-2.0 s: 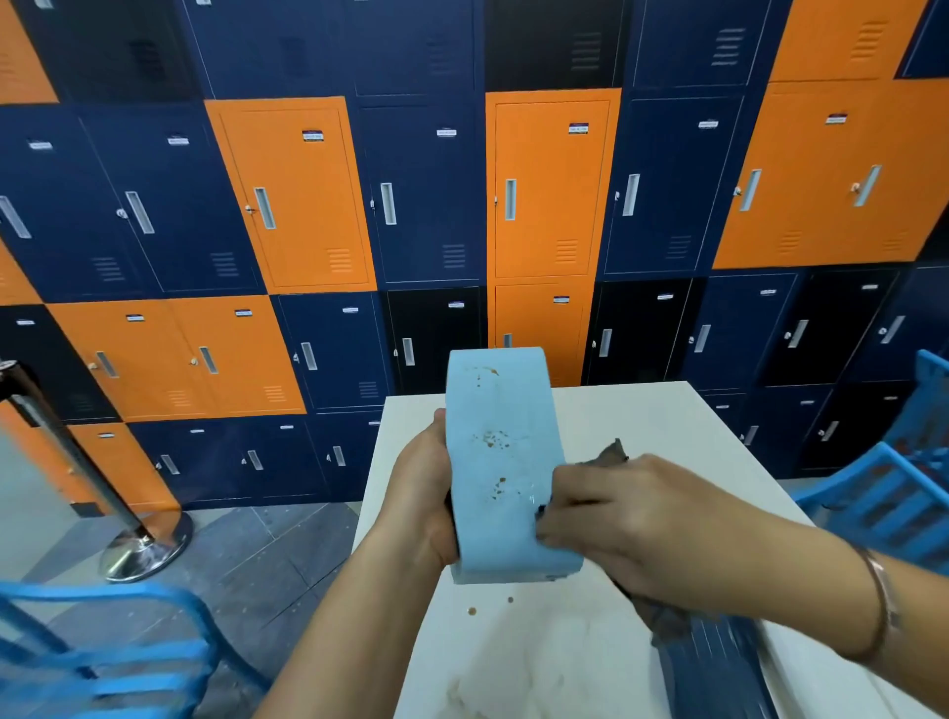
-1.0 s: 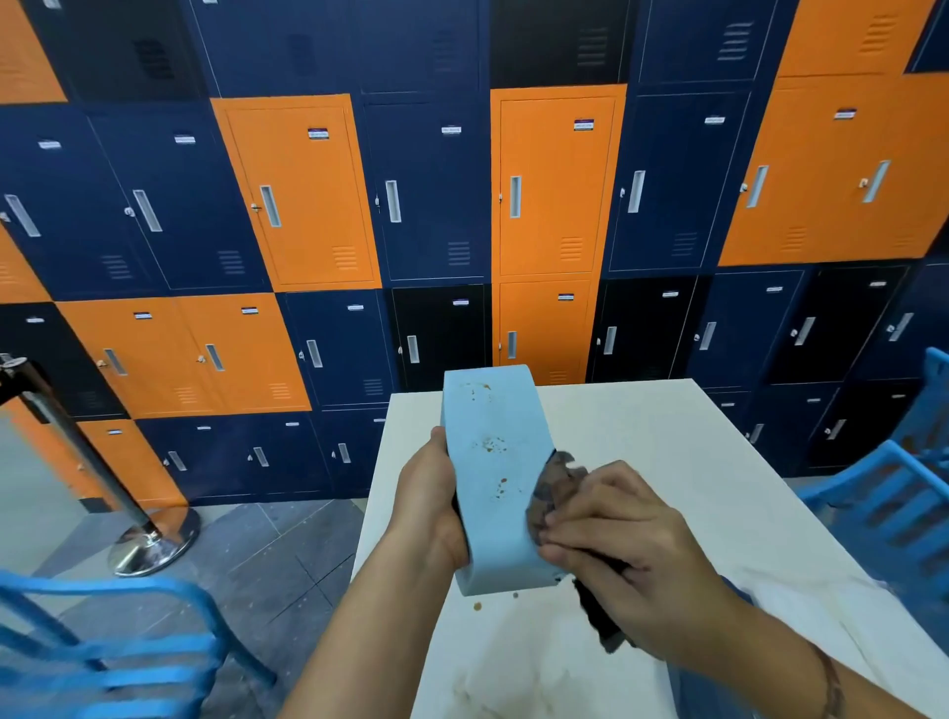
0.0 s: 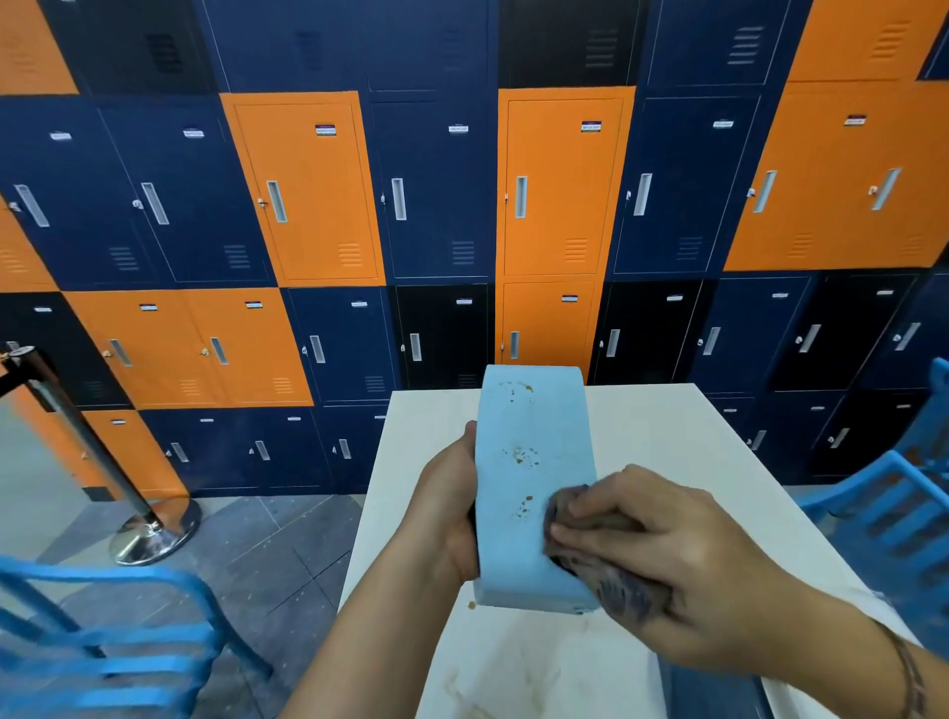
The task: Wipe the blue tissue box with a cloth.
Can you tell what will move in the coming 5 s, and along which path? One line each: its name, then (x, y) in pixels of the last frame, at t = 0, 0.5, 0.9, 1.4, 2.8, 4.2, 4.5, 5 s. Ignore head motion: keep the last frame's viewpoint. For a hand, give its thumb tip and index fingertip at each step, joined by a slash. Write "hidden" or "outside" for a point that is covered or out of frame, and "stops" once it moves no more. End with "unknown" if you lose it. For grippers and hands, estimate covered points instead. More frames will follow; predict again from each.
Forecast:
light blue tissue box: (534, 486) (546, 491) (550, 479) (544, 457) (575, 483) (579, 472) (544, 448) (500, 418)
dark gray-brown cloth: (601, 556) (610, 555) (614, 491) (577, 520) (575, 435) (614, 347) (592, 409) (576, 452)
left hand: (519, 437)/(512, 454) (532, 427)/(524, 456) (527, 402)/(532, 440) (512, 403)/(536, 433) (501, 405)/(562, 435) (497, 397)/(559, 431) (483, 380)/(540, 413) (457, 383)/(481, 396)
right hand: (587, 537)/(558, 504) (594, 514)/(570, 497) (594, 501)/(568, 489) (559, 496)/(560, 446) (556, 429)/(562, 422) (583, 337)/(598, 349) (573, 368)/(585, 372) (564, 453)/(567, 447)

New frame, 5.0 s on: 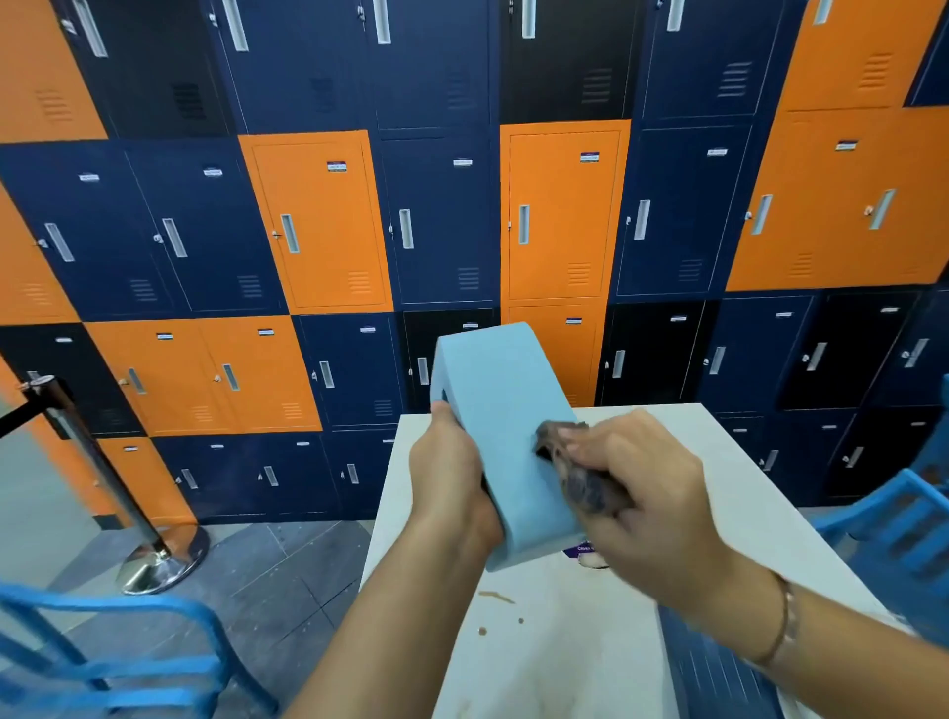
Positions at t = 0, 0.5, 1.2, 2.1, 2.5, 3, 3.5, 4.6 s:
light blue tissue box: (507, 439) (496, 427) (580, 478) (517, 430) (586, 552) (578, 538) (682, 598) (712, 611)
dark gray-brown cloth: (581, 471) (581, 503) (662, 416) (584, 551) (596, 431) (698, 528) (771, 574) (816, 581)
left hand: (465, 405)/(488, 418) (468, 412)/(477, 412) (514, 411)/(572, 470) (456, 414)/(513, 433) (537, 477)/(602, 500) (502, 484)/(570, 514) (579, 479)/(654, 520) (666, 550)/(685, 594)
right hand: (569, 472)/(572, 467) (573, 489)/(592, 483) (633, 407)/(642, 400) (566, 542)/(582, 536) (581, 431)/(598, 429) (687, 488)/(701, 506) (730, 574)/(734, 552) (775, 573)/(769, 552)

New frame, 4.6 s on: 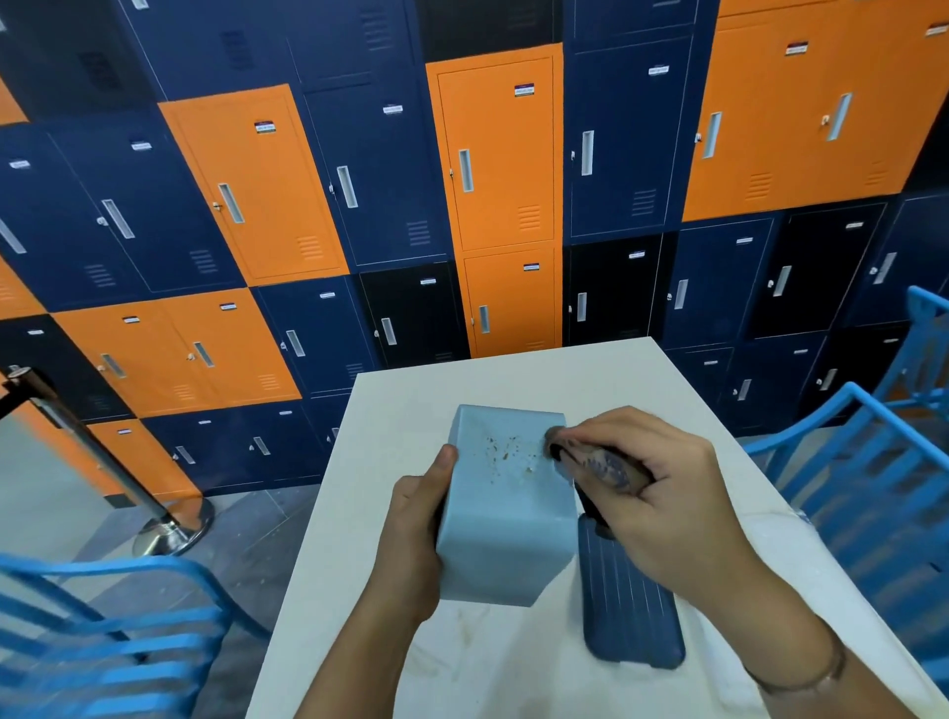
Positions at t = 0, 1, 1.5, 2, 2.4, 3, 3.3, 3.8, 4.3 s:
light blue tissue box: (507, 501) (400, 465) (351, 465) (302, 492) (301, 511) (254, 531) (264, 539) (275, 533) (279, 525)
dark gray-brown cloth: (599, 467) (467, 432) (421, 456) (380, 481) (372, 456) (336, 469) (324, 491) (333, 467) (323, 455)
left hand: (462, 451)/(494, 490) (379, 412)/(373, 474) (295, 427)/(332, 440) (272, 452)/(267, 504) (242, 466)/(289, 482) (229, 479)/(224, 556) (234, 482)/(258, 545) (231, 485)/(244, 553) (245, 462)/(252, 533)
right hand: (570, 465)/(559, 445) (452, 429)/(433, 414) (409, 432)/(404, 420) (364, 484)/(340, 463) (363, 418)/(349, 421) (319, 484)/(292, 470) (300, 511)/(274, 501) (311, 474)/(295, 459) (308, 474)/(280, 459)

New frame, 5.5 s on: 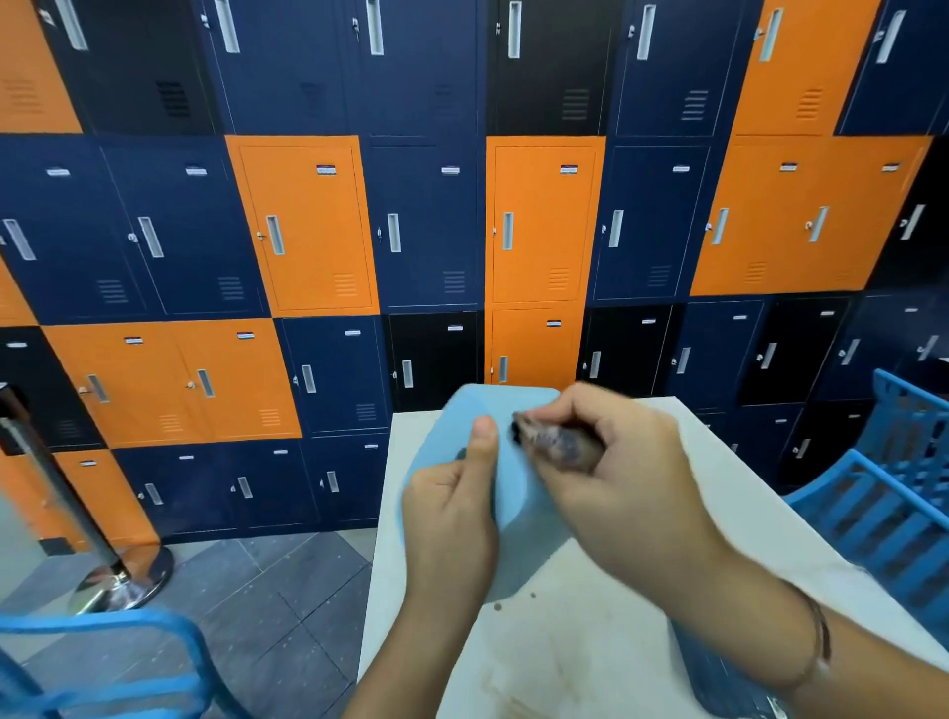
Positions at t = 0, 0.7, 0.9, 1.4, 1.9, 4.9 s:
light blue tissue box: (501, 482) (452, 494) (453, 487) (513, 487) (508, 489) (464, 533)
dark gray-brown cloth: (558, 442) (557, 428) (560, 463) (640, 489) (731, 465) (499, 618)
left hand: (500, 415)/(475, 519) (526, 461)/(481, 556) (524, 471)/(490, 562) (463, 462)/(495, 571) (408, 443)/(468, 448) (420, 517)/(446, 498)
right hand: (524, 432)/(527, 429) (529, 406)/(528, 410) (538, 437)/(540, 442) (630, 411)/(619, 410) (688, 418)/(657, 431) (435, 570)/(429, 589)

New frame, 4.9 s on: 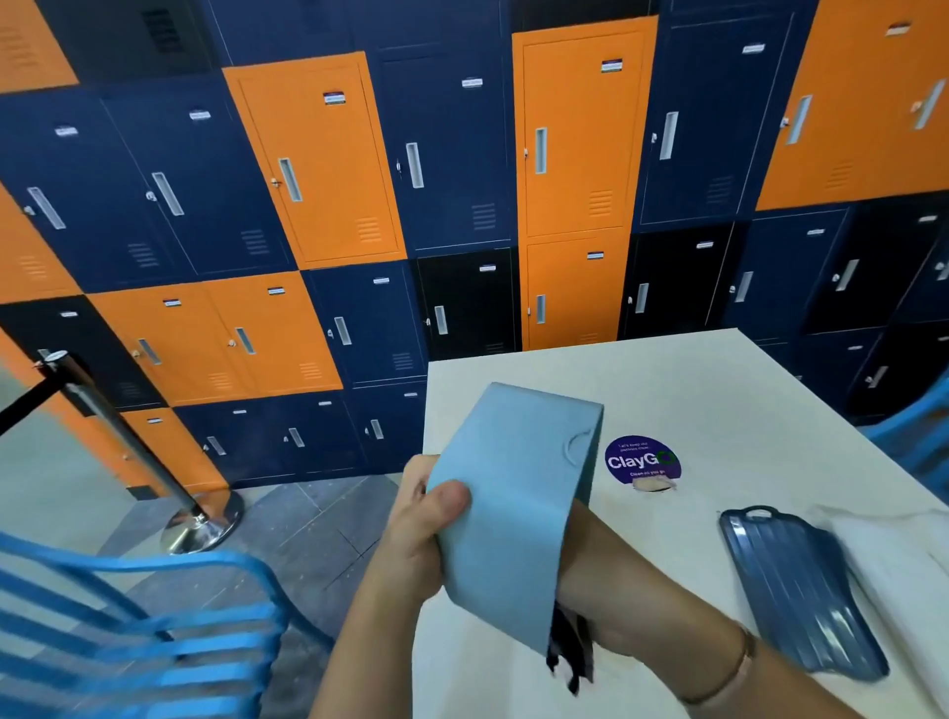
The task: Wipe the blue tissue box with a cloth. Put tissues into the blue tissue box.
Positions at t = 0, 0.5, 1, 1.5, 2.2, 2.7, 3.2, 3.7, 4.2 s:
light blue tissue box: (513, 507) (467, 531) (427, 556) (440, 542) (459, 575) (550, 578) (634, 572) (656, 573) (662, 576)
dark gray-brown cloth: (569, 640) (623, 525) (595, 517) (623, 663) (666, 562) (505, 679) stops
dark blue ribbed lid: (801, 590) (801, 590) (801, 590) (801, 590) (801, 590) (801, 590) (801, 590) (801, 590) (816, 576)
left hand: (461, 496)/(490, 465) (416, 477)/(440, 477) (363, 524)/(399, 513) (371, 515)/(411, 504) (366, 540)/(417, 525) (470, 517)/(523, 542) (565, 514)/(572, 526) (613, 526)/(618, 536) (619, 528)/(605, 520)
right hand: (483, 545)/(477, 563) (648, 490)/(650, 508) (569, 520)/(566, 495) (608, 677)/(579, 655) (646, 556)/(642, 536) (675, 625)/(642, 612) (722, 571)/(688, 563) (727, 579)/(703, 574) (779, 606)/(776, 588)

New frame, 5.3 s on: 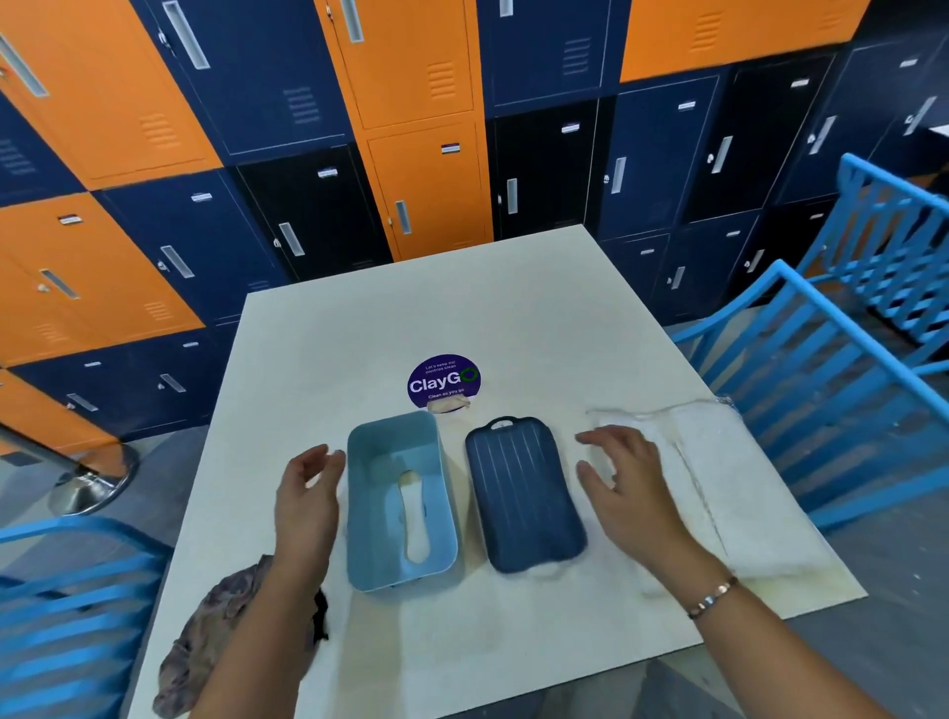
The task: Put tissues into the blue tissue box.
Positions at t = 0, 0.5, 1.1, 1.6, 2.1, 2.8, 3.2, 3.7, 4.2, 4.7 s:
white tissue pack: (712, 492) (671, 506) (681, 517) (691, 518) (696, 524) (683, 515) (667, 508) (681, 440) (672, 373) (718, 436)
left hand: (334, 452)/(326, 444) (655, 467)/(640, 440) (716, 488)/(660, 429) (724, 497)/(670, 443) (720, 503)/(669, 448) (718, 492)/(661, 432) (688, 471)/(615, 433) (695, 441)/(668, 421) (688, 394)/(682, 374) (694, 432)/(711, 393)
right hand: (589, 463)/(582, 437) (696, 413)/(698, 391) (658, 407)/(655, 415) (661, 408)/(670, 407) (671, 417)/(676, 412) (644, 378)/(646, 366) (685, 409)/(683, 388) (778, 420)/(791, 389) (942, 469)/(921, 453) (823, 465)/(805, 463)

